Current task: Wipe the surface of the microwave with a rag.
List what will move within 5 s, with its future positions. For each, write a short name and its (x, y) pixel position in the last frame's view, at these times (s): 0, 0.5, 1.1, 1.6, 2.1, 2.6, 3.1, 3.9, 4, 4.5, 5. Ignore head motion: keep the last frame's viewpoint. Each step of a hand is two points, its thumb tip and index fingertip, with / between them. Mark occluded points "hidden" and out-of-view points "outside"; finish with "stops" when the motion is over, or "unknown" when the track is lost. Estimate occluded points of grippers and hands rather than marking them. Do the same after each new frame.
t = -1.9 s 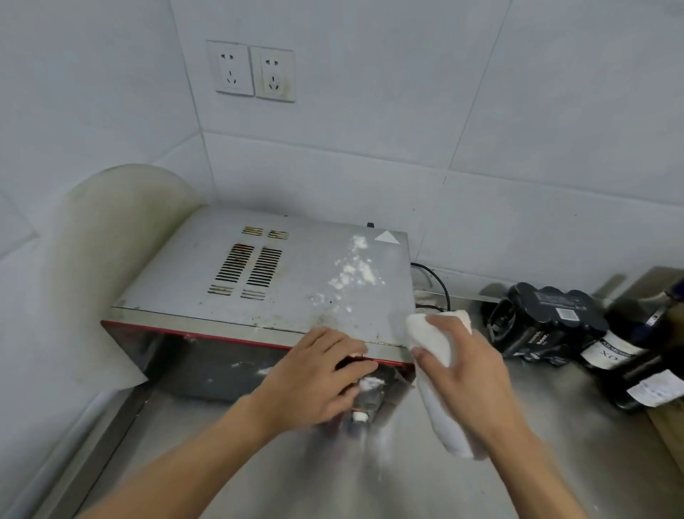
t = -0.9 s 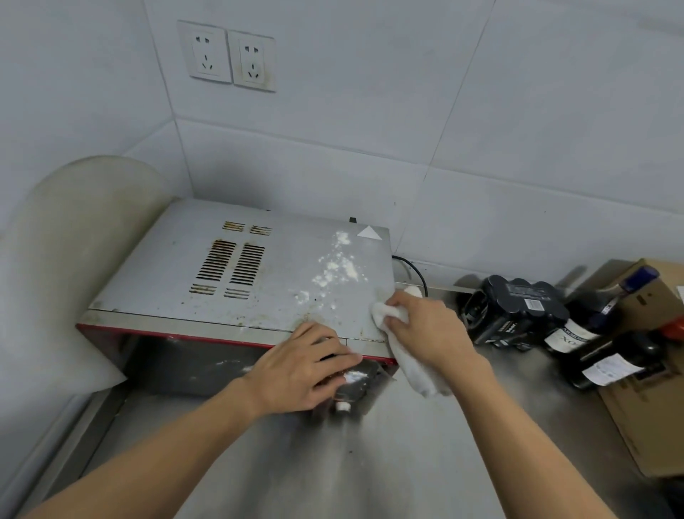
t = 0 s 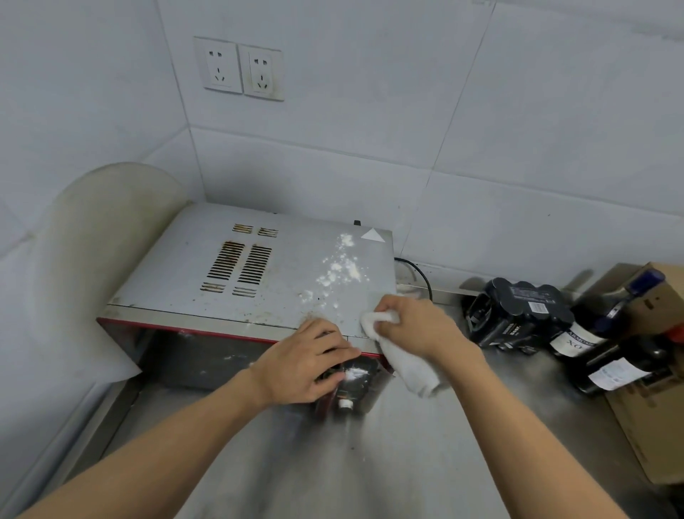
white rag: (400, 354) (394, 348) (383, 304) (378, 304) (379, 312) (379, 313) (380, 321) (386, 321) (388, 323) (389, 330) (387, 347)
right hand: (379, 323)/(376, 313) (379, 314)/(378, 304) (374, 272)/(374, 270) (368, 273)/(370, 271) (366, 281)/(369, 277) (370, 278)/(375, 278) (374, 283)/(379, 279) (380, 287)/(383, 283) (379, 289)/(381, 284) (374, 295)/(376, 288) (371, 311)/(377, 304)

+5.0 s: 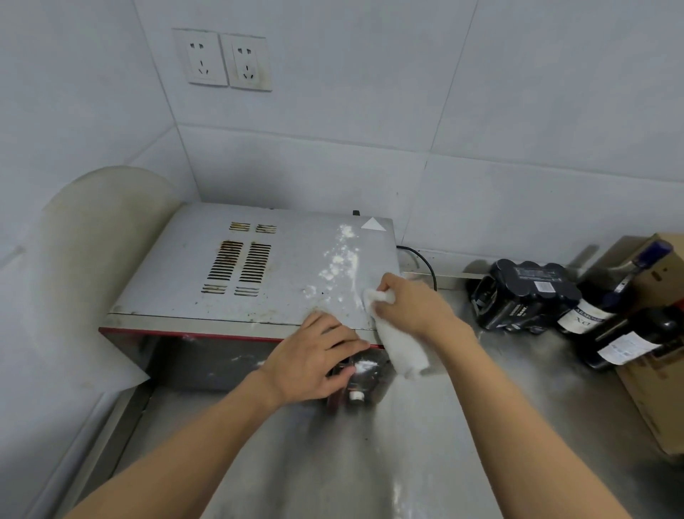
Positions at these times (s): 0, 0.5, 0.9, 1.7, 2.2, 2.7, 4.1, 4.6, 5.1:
white rag: (395, 337) (393, 336) (389, 325) (387, 320) (390, 318) (396, 331) (392, 323) (388, 320) (386, 298)
right hand: (377, 302)/(383, 294) (377, 299)/(381, 291) (376, 297)/(381, 280) (377, 283)/(380, 277) (383, 282)/(383, 278) (381, 294)/(382, 291) (385, 283)/(386, 281) (381, 286)/(379, 279) (380, 258)/(385, 256)

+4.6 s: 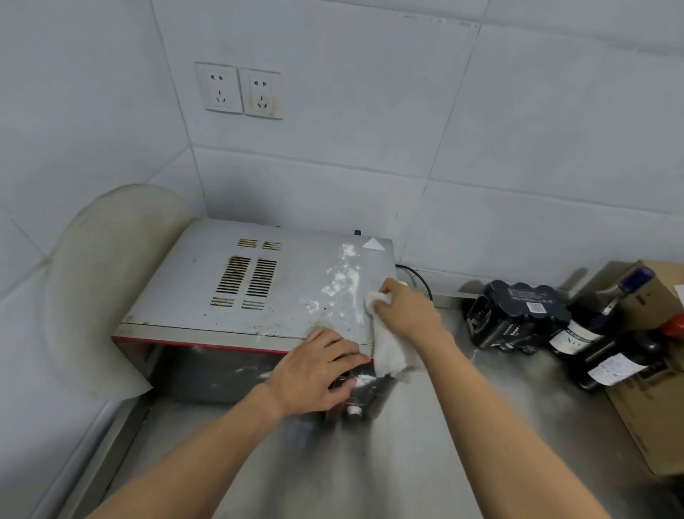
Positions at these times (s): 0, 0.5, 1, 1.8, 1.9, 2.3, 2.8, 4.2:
white rag: (387, 336) (385, 315) (387, 319) (378, 281) (380, 285) (386, 290) (396, 340) (392, 349)
right hand: (381, 303)/(379, 297) (380, 276)/(385, 275) (379, 283)/(383, 280) (377, 249)/(378, 246) (378, 257)/(378, 253) (382, 258)/(384, 256) (385, 307)/(390, 304) (383, 314)/(386, 311)

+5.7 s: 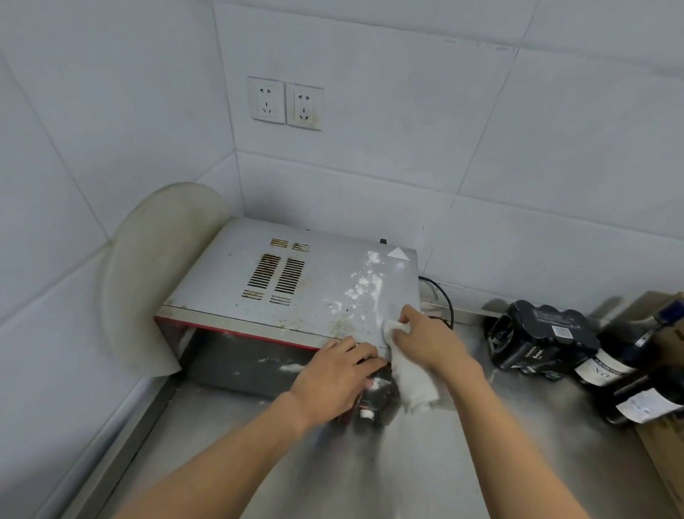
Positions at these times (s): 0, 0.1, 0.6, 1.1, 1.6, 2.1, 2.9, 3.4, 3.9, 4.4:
white rag: (409, 370) (413, 369) (415, 358) (406, 360) (395, 342) (397, 334) (399, 339) stops
right hand: (398, 329)/(402, 327) (400, 327)/(403, 325) (400, 320)/(404, 318) (388, 325)/(392, 323) (386, 309)/(388, 302) (390, 317)/(392, 308) (400, 335)/(385, 309) (404, 351)/(391, 324) (393, 332)/(382, 318) (386, 327)/(379, 311)

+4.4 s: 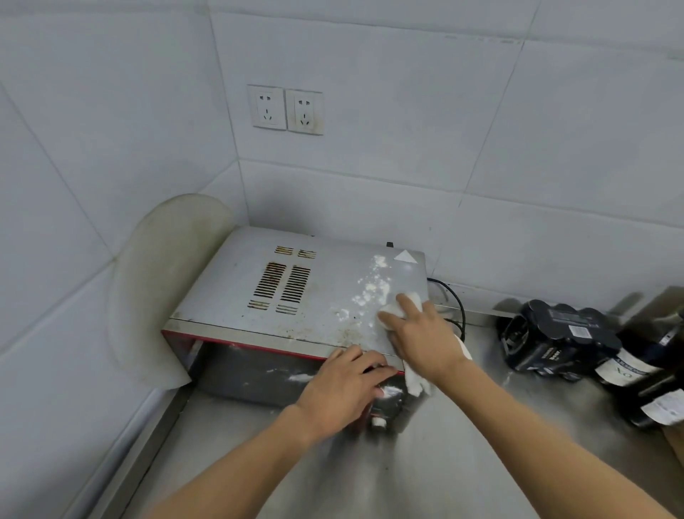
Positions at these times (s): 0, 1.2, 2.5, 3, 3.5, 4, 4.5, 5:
white rag: (410, 346) (400, 324) (406, 335) (408, 336) (409, 341) (405, 335) (407, 322) (403, 301)
right hand: (395, 334)/(388, 318) (391, 300)/(388, 291) (392, 306)/(384, 290) (396, 307)/(389, 296) (391, 313)/(383, 300) (388, 304)/(384, 290) (400, 290)/(394, 280) (403, 276)/(393, 270)

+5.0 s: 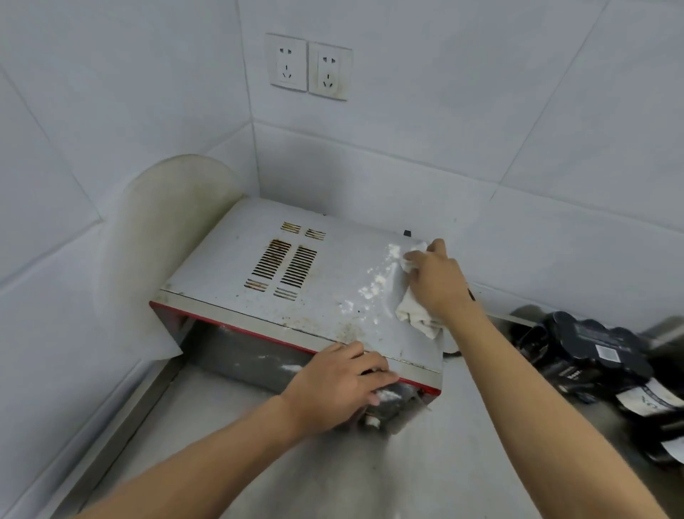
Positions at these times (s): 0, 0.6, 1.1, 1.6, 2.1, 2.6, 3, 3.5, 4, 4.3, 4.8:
white rag: (415, 297) (413, 299) (410, 302) (406, 283) (400, 280) (398, 281) (398, 284) (408, 293) (404, 267) (413, 295) (413, 279)
right hand: (418, 271)/(408, 262) (413, 268)/(405, 257) (403, 274)/(394, 261) (402, 258)/(393, 247) (399, 253)/(390, 242) (401, 249)/(392, 241) (404, 248)/(399, 240) (402, 291)/(404, 257) (360, 254)/(389, 240) (380, 282)/(393, 264) (390, 251)/(396, 245)

